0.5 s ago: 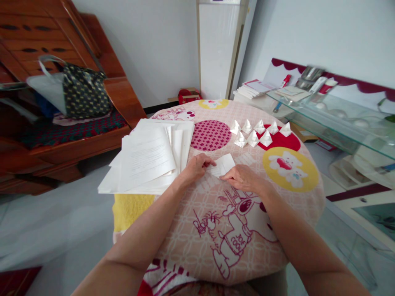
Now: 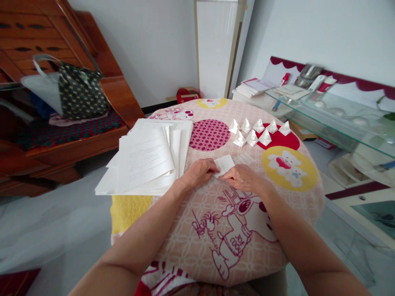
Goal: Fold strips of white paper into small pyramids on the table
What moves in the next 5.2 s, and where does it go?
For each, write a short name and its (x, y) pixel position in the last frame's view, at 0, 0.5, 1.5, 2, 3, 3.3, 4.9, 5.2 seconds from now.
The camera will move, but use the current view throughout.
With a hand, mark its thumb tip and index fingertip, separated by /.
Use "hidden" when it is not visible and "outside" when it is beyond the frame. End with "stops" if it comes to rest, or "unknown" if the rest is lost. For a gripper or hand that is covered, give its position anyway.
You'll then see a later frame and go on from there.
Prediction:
left hand: (213, 173)/(220, 175) (214, 173)/(221, 175) (213, 174)/(221, 178) (211, 182)/(219, 189) (214, 181)/(219, 179) (215, 186)/(220, 185) unknown

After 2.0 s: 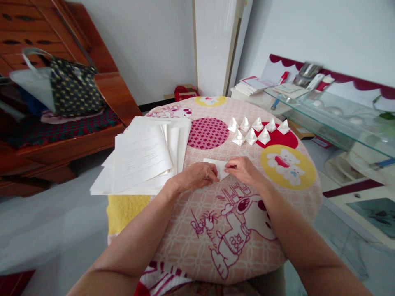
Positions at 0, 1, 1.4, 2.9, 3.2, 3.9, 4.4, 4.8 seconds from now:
left hand: (210, 181)/(218, 188) (213, 180)/(218, 178) (214, 184)/(219, 183) unknown
right hand: (226, 170)/(225, 174) (223, 168)/(222, 171) (222, 167)/(222, 171) (222, 166)/(222, 171) (222, 166)/(222, 170) (225, 174)/(223, 173) (237, 168)/(234, 168) (228, 168)/(227, 167)

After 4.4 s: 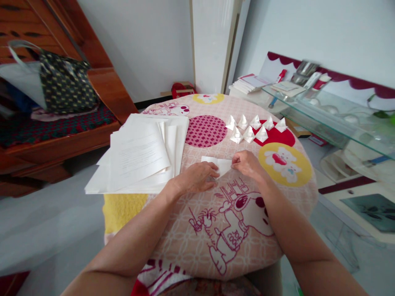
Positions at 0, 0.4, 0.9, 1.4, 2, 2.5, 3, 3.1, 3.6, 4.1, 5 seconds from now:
left hand: (214, 184)/(218, 180) (214, 184)/(218, 180) (214, 186)/(213, 188) (211, 166)/(214, 158) (211, 165)/(215, 157) (211, 165)/(218, 159) (211, 162)/(216, 159) (210, 162)/(215, 159) (210, 162)/(214, 163) (208, 167)/(209, 171) (211, 175)/(216, 172)
right hand: (234, 166)/(232, 166) (226, 166)/(225, 165) (226, 166)/(222, 160) (226, 166)/(223, 163) (226, 166)/(224, 160) (226, 167)/(224, 160) (225, 165)/(226, 163) (225, 165)/(228, 164) (224, 166)/(224, 170) (225, 172)/(226, 177) (221, 166)/(220, 168)

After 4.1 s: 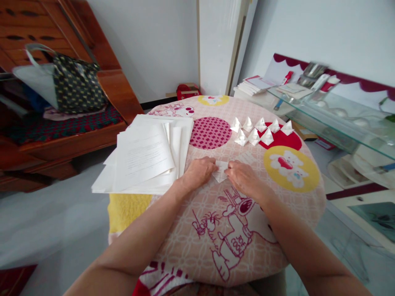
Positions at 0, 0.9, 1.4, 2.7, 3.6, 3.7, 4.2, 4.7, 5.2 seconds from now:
folded white paper piece: (221, 171) (221, 170) (224, 169) (219, 170) (223, 162) (224, 159) (219, 167) stops
left hand: (212, 169)/(213, 173) (215, 177)/(220, 174) (216, 176)/(218, 174) (212, 164)/(215, 156) (215, 161)/(215, 160) (214, 160)/(216, 160) (206, 172)/(213, 170) (208, 169)/(210, 171) (209, 165)/(208, 168)
right hand: (229, 174)/(230, 179) (225, 168)/(224, 170) (235, 171)/(237, 171) (226, 169)/(225, 170) (234, 164)/(240, 168) (235, 160)/(238, 165) (231, 172)/(226, 176) (227, 172)/(228, 178) (227, 168)/(227, 172)

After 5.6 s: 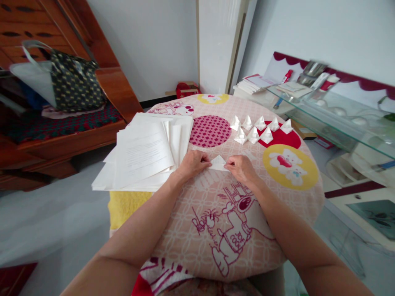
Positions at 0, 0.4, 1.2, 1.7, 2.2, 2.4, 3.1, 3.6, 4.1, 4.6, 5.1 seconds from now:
left hand: (209, 164)/(208, 166) (208, 164)/(208, 166) (208, 164)/(207, 165) (211, 167)/(221, 170) (210, 168)/(223, 171) (210, 167)/(223, 171) (215, 168)/(223, 170) (216, 166)/(219, 166) (205, 167)/(212, 163) (207, 164)/(210, 163) (213, 157)/(212, 157)
right hand: (226, 166)/(226, 170) (226, 167)/(227, 170) (226, 166)/(226, 169) (230, 165)/(230, 165) (227, 168)/(224, 170) (226, 169)/(224, 170) (235, 164)/(234, 164) (227, 168)/(223, 169) (226, 168)/(223, 170) (226, 168)/(224, 170) (228, 154)/(229, 153)

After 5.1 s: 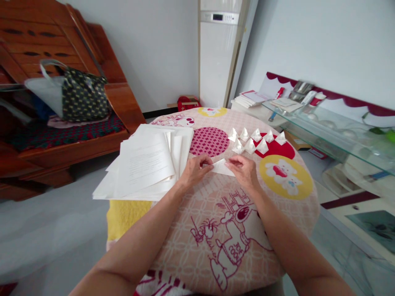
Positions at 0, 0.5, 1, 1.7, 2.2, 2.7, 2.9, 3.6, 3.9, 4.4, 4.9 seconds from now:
folded white paper piece: (222, 168) (216, 160) (216, 159) (213, 160) (217, 162) (219, 168) stops
left hand: (212, 167)/(211, 167) (216, 165)/(214, 160) (216, 163)/(213, 162) (216, 165)/(215, 164) (217, 166)/(215, 167) (220, 162)/(214, 168) (220, 163)/(214, 168) (221, 166)/(220, 166) (221, 166)/(220, 166) (220, 165)/(217, 169) (221, 167)/(214, 164)
right hand: (226, 164)/(228, 163) (225, 164)/(225, 168) (221, 167)/(219, 168) (222, 167)/(215, 168) (222, 167)/(221, 172) (218, 168)/(220, 168) (218, 171)/(219, 175) (221, 169)/(217, 171) (221, 167)/(218, 171) (222, 163)/(219, 171) (221, 163)/(221, 175)

